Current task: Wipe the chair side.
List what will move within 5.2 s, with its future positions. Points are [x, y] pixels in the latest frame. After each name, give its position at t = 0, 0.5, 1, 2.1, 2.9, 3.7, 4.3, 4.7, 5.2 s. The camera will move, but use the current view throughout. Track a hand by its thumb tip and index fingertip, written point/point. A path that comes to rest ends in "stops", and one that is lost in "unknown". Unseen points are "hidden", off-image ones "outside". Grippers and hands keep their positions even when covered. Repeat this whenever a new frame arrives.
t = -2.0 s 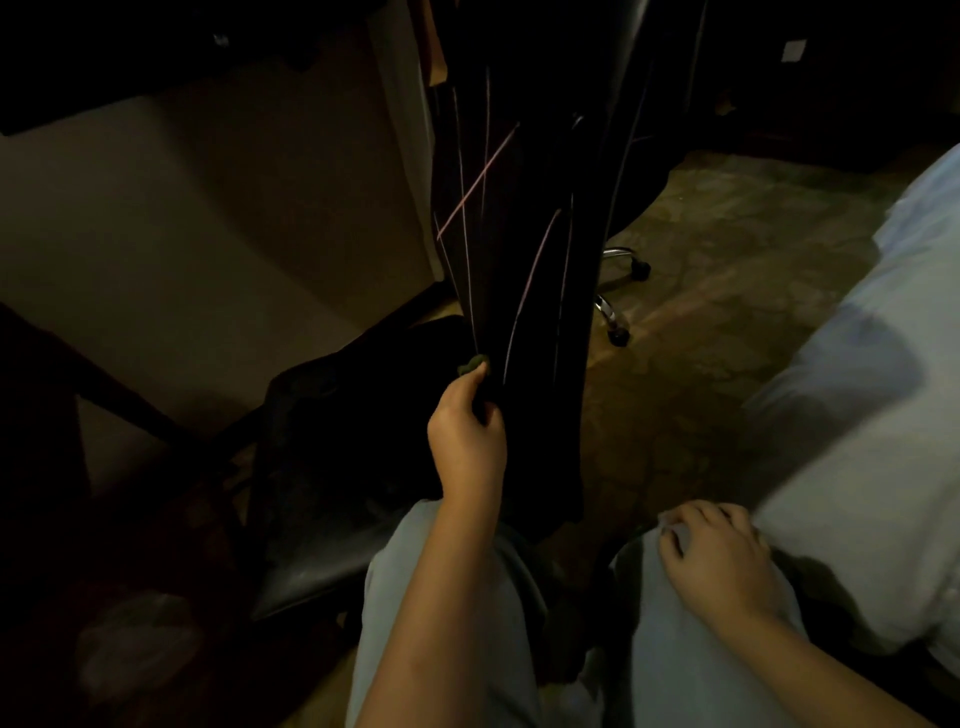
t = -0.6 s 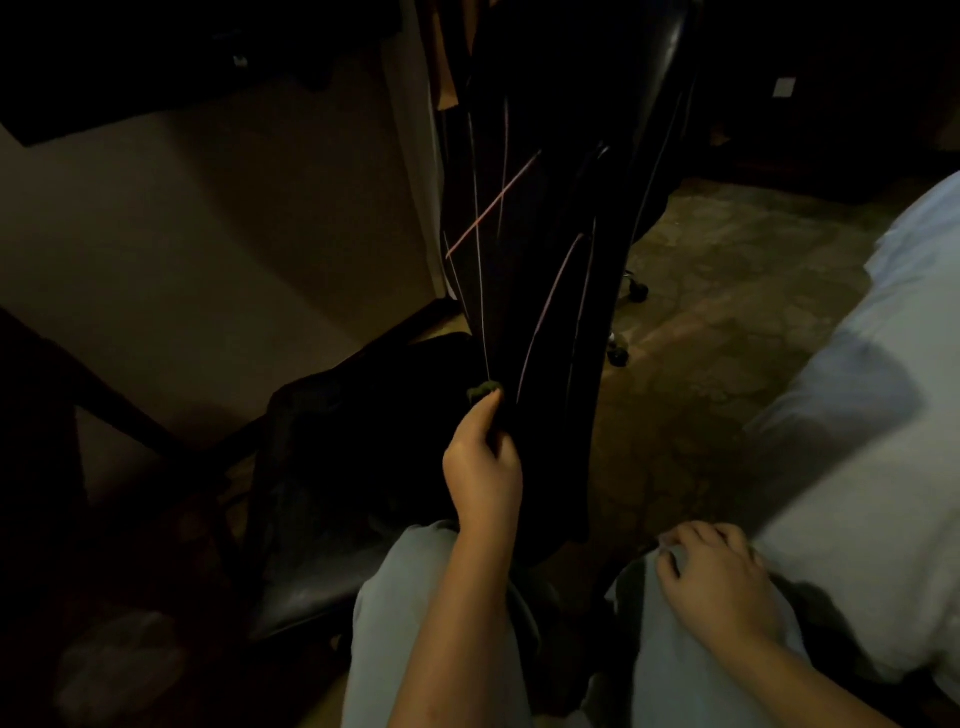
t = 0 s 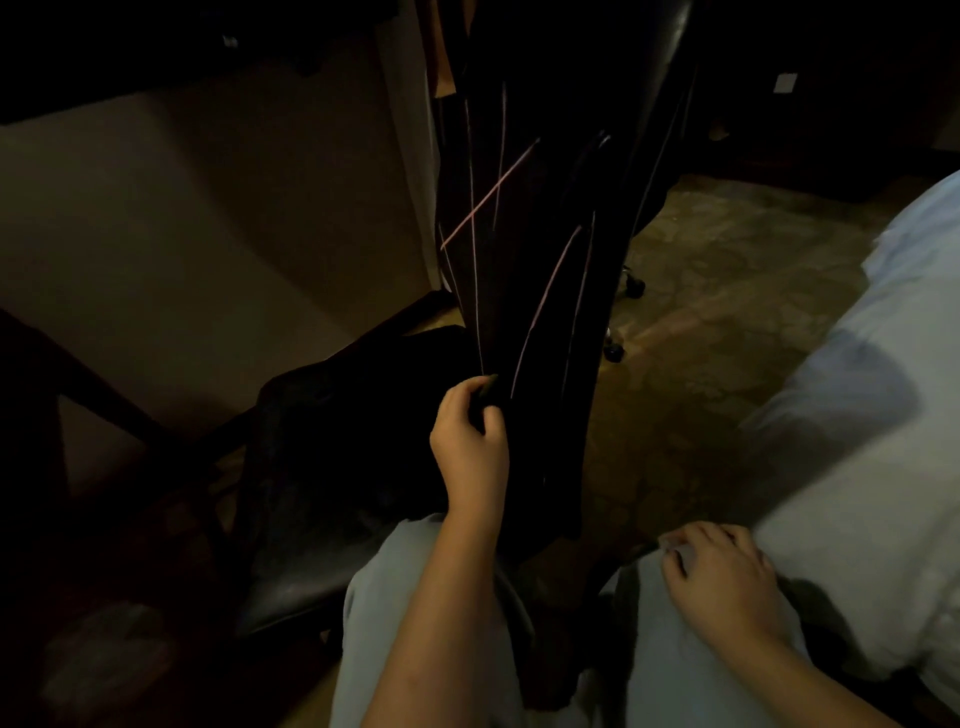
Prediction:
dark green cloth: [485, 393] [485, 417] [484, 407] [482, 422] [478, 412] [495, 441] [492, 442] [499, 450] [487, 434]
left hand: [485, 405]/[495, 380] [484, 424]/[487, 396] [483, 417]/[489, 388] [483, 432]/[490, 404] [476, 421]/[485, 393] [487, 442]/[492, 421] [487, 448]/[492, 427] [496, 456]/[501, 440] [479, 438]/[488, 419]
right hand: [665, 540]/[663, 530] [649, 540]/[647, 529] stops

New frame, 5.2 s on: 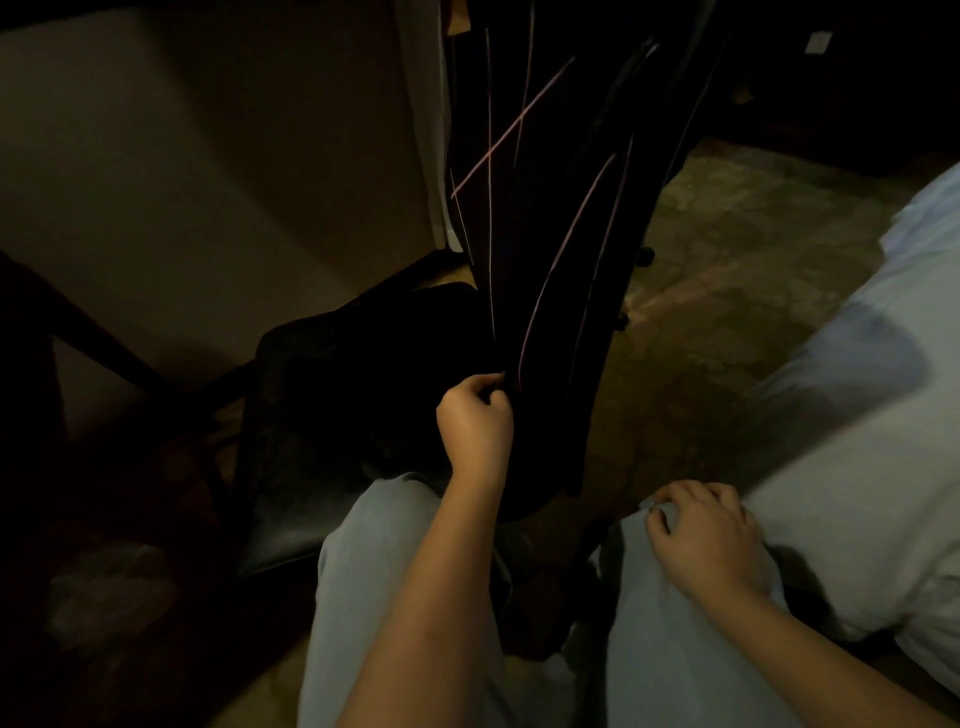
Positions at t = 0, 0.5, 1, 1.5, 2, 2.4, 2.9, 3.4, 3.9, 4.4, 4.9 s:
dark green cloth: [497, 387] [516, 409] [500, 392] [527, 417] [501, 402] [505, 409] [535, 430] [507, 401] [536, 431] [534, 448] [547, 471]
left hand: [489, 391]/[498, 372] [515, 419]/[521, 412] [497, 396]/[499, 375] [532, 432]/[541, 441] [497, 409]/[499, 388] [503, 413]/[512, 398] [536, 440]/[529, 418] [503, 416]/[497, 388] [543, 445]/[540, 426] [545, 484]/[550, 467] [554, 492]/[550, 466]

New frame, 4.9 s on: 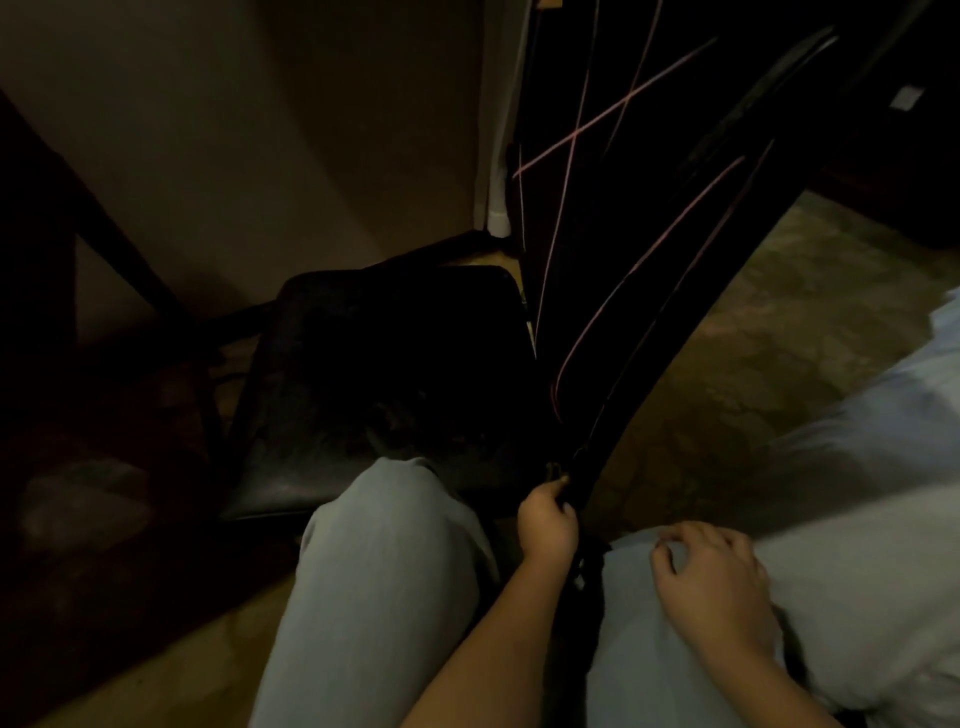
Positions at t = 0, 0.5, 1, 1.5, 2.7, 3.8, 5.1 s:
dark green cloth: [557, 479] [564, 462] [562, 419] [562, 459] [560, 457] [570, 452] [572, 502]
left hand: [560, 502]/[560, 474] [568, 483]/[569, 457] [565, 431]/[566, 411] [574, 481]/[569, 456] [561, 475]/[558, 443] [570, 458]/[570, 436] [572, 505]/[566, 494]

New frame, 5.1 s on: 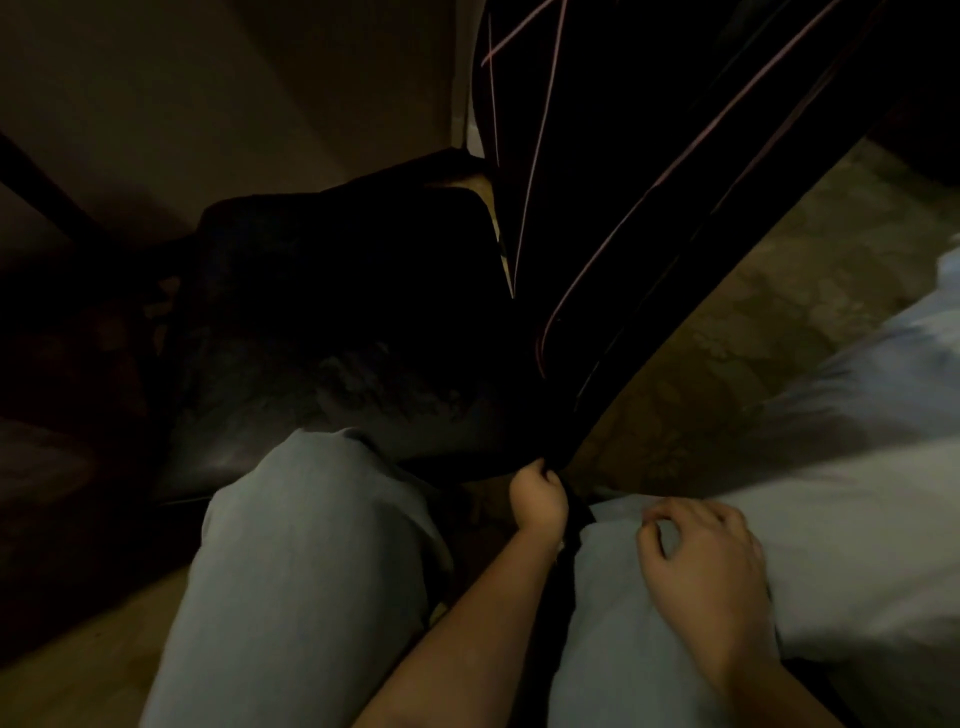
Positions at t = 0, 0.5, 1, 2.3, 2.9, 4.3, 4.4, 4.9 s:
dark green cloth: [547, 468] [555, 425] [570, 417] [574, 419] [617, 347] [630, 335] [612, 361] [735, 206]
left hand: [547, 473]/[541, 459] [559, 433]/[565, 401] [571, 425]/[568, 389] [572, 411]/[572, 397] [618, 352]/[622, 326] [628, 339]/[635, 323] [611, 356]/[618, 344] [725, 178]/[738, 161]

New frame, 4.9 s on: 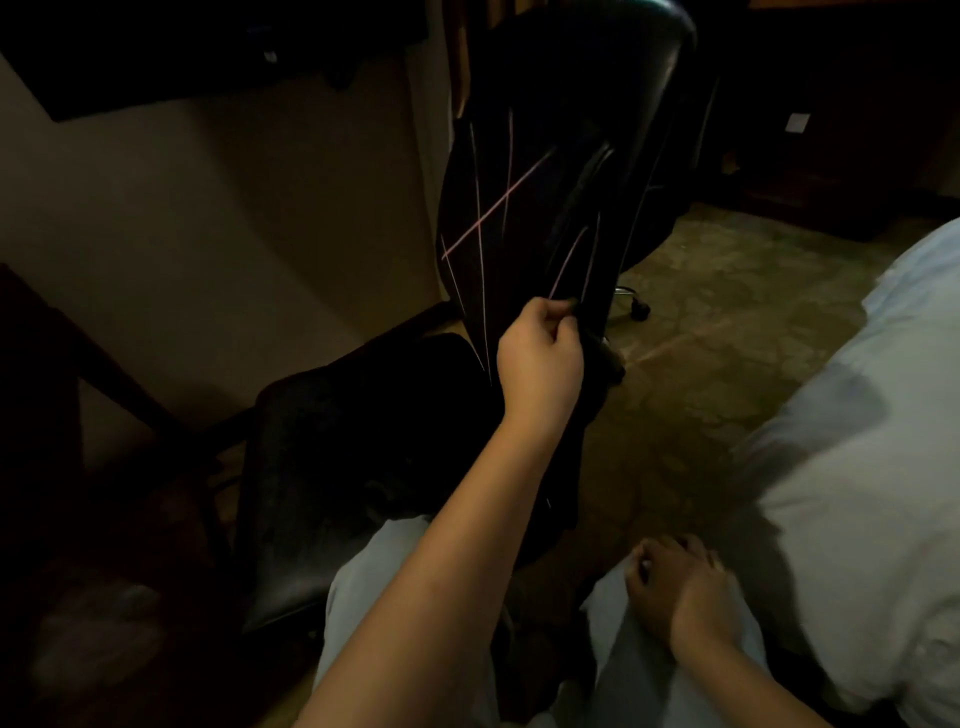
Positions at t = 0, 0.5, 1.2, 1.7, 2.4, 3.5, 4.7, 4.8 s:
dark green cloth: [578, 327] [568, 371] [611, 186] [569, 327] [575, 277] [564, 228] [568, 184] [561, 181]
left hand: [565, 316]/[573, 306] [565, 378]/[573, 368] [597, 190]/[605, 180] [574, 342]/[579, 330] [590, 301]/[589, 284] [565, 241]/[557, 217] [584, 207]/[573, 172] [580, 209]/[572, 171]

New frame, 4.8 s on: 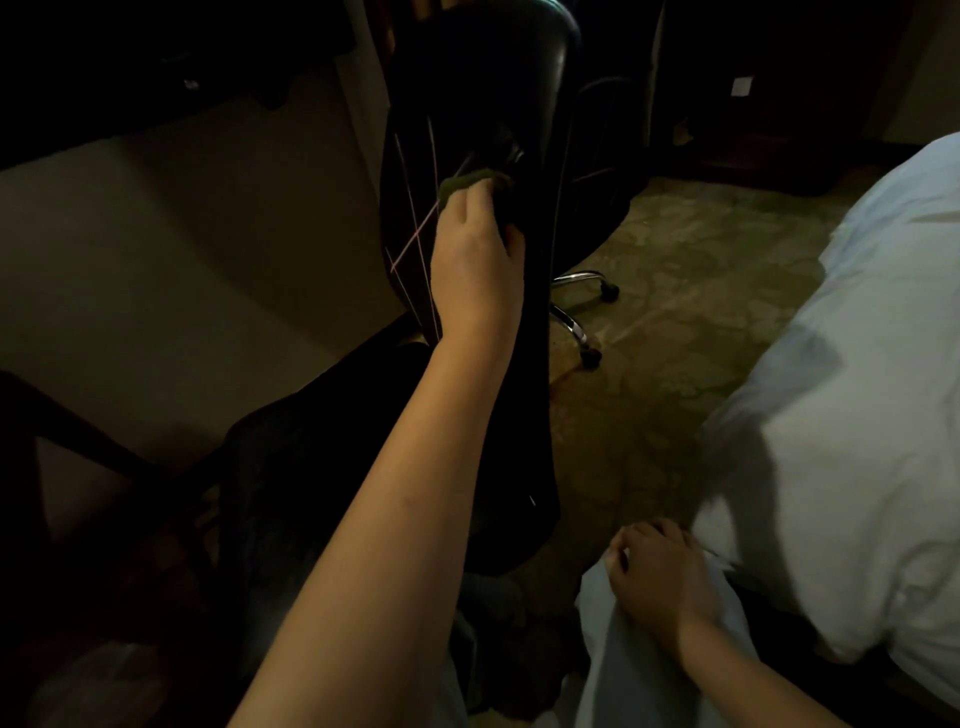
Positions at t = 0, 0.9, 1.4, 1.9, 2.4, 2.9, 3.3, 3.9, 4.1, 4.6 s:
dark green cloth: [478, 191] [463, 352] [486, 203] [480, 205] [458, 292] [465, 357] [455, 371] [396, 398] [415, 298] [462, 267]
left hand: [502, 217]/[488, 179] [471, 358]/[461, 333] [514, 234]/[494, 200] [502, 225]/[481, 204] [477, 304]/[461, 294] [474, 367]/[465, 364] [466, 384]/[459, 386] [407, 428]/[402, 412] [427, 339]/[415, 316] [474, 290]/[457, 279]
right hand: [610, 541]/[608, 546] [618, 544]/[613, 531] [614, 538]/[611, 549] [610, 536]/[605, 545] [619, 541]/[618, 529] [614, 547]/[611, 544] [620, 541]/[615, 541] [595, 548]/[596, 542] [587, 552]/[593, 537] [579, 548]/[580, 554]

